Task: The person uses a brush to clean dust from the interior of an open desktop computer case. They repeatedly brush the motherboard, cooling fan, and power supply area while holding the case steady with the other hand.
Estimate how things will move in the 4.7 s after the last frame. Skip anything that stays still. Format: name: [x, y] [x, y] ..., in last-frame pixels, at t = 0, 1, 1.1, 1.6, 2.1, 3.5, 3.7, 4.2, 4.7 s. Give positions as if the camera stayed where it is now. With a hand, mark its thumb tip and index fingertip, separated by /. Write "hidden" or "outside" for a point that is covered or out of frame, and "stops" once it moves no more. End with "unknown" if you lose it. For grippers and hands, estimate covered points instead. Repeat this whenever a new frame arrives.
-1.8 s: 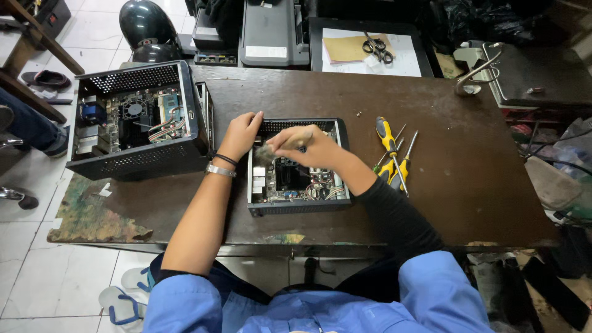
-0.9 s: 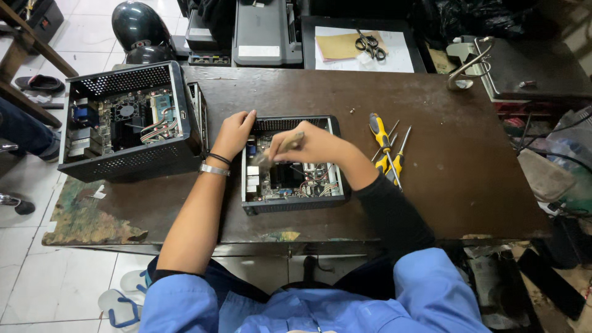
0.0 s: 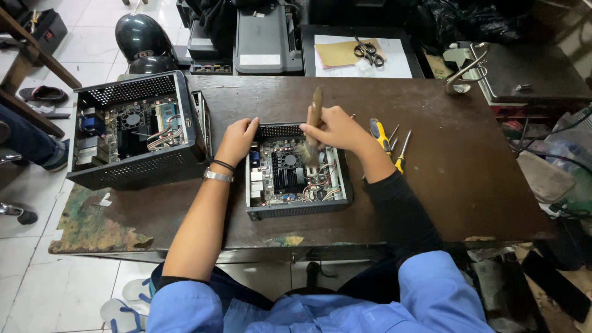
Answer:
wooden-handled paintbrush: [313, 128] [306, 136] [308, 137] [290, 160] [296, 148] [282, 144] [280, 144] [276, 141] [277, 138]
right hand: [303, 129]/[309, 134] [297, 131]/[304, 136] [296, 129]/[303, 137] [280, 152]/[296, 155] [285, 142]/[296, 149] [268, 149]/[271, 148] [266, 149]/[269, 149] [264, 147]/[268, 144] [267, 142]/[270, 142]

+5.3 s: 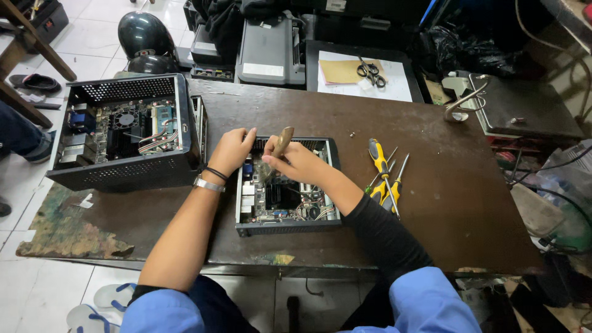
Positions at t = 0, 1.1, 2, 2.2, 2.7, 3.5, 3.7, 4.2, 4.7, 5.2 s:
wooden-handled paintbrush: [277, 154] [295, 149] [282, 165] [283, 171] [285, 172] [287, 163] [283, 174] [284, 182] [291, 166] [295, 164]
right hand: [266, 156]/[268, 157] [281, 148]/[280, 148] [270, 166]/[271, 166] [269, 177]/[270, 178] [271, 177]/[273, 180] [275, 166]/[280, 174] [267, 174]/[267, 178] [266, 186]/[268, 190] [274, 167]/[277, 168] [281, 161]/[285, 166]

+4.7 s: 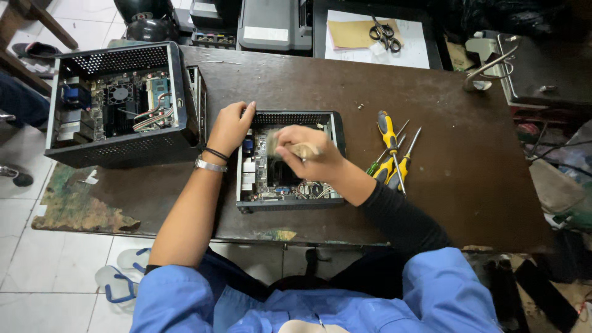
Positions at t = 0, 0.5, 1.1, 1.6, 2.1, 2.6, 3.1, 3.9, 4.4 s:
wooden-handled paintbrush: [293, 148] [298, 145] [302, 137] [315, 122] [307, 122] [319, 110] [316, 126] [325, 126] [348, 107]
left hand: [254, 103]/[249, 118] [255, 103]/[250, 114] [255, 102]/[251, 114] [255, 103]/[251, 115] [254, 102]/[250, 114] [260, 106]/[256, 98] [261, 106]/[260, 102] [266, 108]/[265, 102] [292, 194]/[301, 140]
right hand: [276, 149]/[280, 150] [284, 142]/[288, 147] [286, 134]/[290, 145] [298, 119]/[299, 130] [289, 123]/[289, 132] [310, 110]/[311, 118] [301, 133]/[305, 138] [311, 135]/[314, 139] [332, 114]/[332, 116]

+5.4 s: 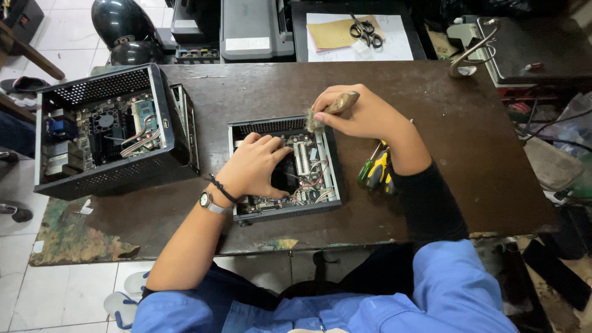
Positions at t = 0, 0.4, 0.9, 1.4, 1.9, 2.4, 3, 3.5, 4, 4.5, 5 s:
wooden-handled paintbrush: [331, 110] [332, 112] [331, 112] [330, 114] [329, 115] [329, 115] [328, 114] [309, 126] [317, 138] [314, 142] [307, 132]
right hand: [317, 116]/[317, 118] [319, 120]/[319, 121] [319, 119]/[318, 120] [318, 120]/[316, 123] [315, 123]/[314, 124] [316, 123]/[315, 123] [313, 121]/[312, 122] [297, 135]/[298, 134] [307, 156]/[308, 160] [304, 153]/[309, 158] [296, 141]/[294, 140]

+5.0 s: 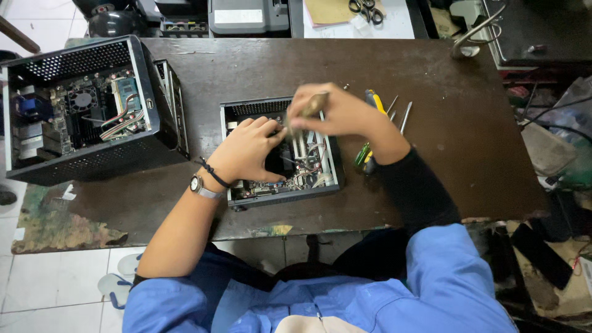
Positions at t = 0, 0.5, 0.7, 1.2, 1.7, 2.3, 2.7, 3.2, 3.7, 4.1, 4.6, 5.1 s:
wooden-handled paintbrush: [303, 115] [273, 163] [271, 170] [261, 171] [262, 185] [267, 160] [253, 146] [256, 130] [270, 137] [273, 144] [289, 118] [277, 119]
left hand: [280, 180]/[282, 138] [266, 167]/[267, 135] [264, 168]/[267, 137] [263, 168]/[264, 137] [263, 167]/[262, 136] [251, 118]/[243, 113] [251, 115]/[245, 111] [237, 96]/[250, 95] [225, 90]/[252, 94] [220, 87]/[249, 90] stops
right hand: [291, 124]/[289, 123] [260, 182]/[271, 174] [268, 177]/[288, 180] [252, 184]/[263, 180] [248, 194]/[245, 196] [256, 180]/[253, 173] [242, 166]/[243, 163] [235, 144]/[239, 133] [258, 149]/[251, 139] [266, 152]/[253, 151] [278, 113]/[279, 105] [266, 128]/[258, 124]

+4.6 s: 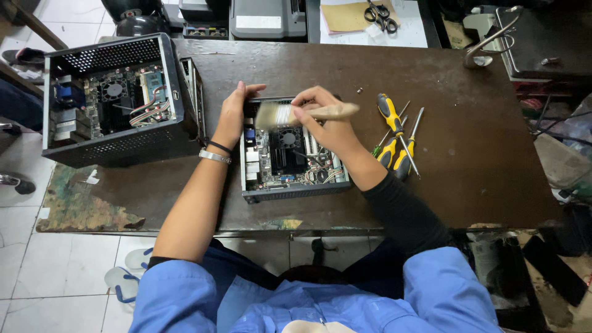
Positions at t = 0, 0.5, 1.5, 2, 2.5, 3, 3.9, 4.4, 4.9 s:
wooden-handled paintbrush: [305, 114] [294, 114] [322, 106] [317, 115] [331, 109] [329, 104] [335, 103] [332, 105] [326, 116]
left hand: [241, 84]/[264, 86] [242, 83]/[265, 86] [299, 159]/[299, 135] [292, 141]/[296, 133] [284, 138]/[289, 133] [284, 135]/[289, 128] [296, 150]/[293, 129] [297, 152]/[295, 131] [296, 180]/[303, 133]
right hand: [295, 109]/[297, 101] [283, 121]/[276, 117] [308, 97]/[323, 105] [311, 102]/[324, 119] [317, 98]/[321, 105] [307, 97]/[318, 108] [319, 92]/[325, 103] [312, 97]/[320, 110] [311, 99]/[320, 116]

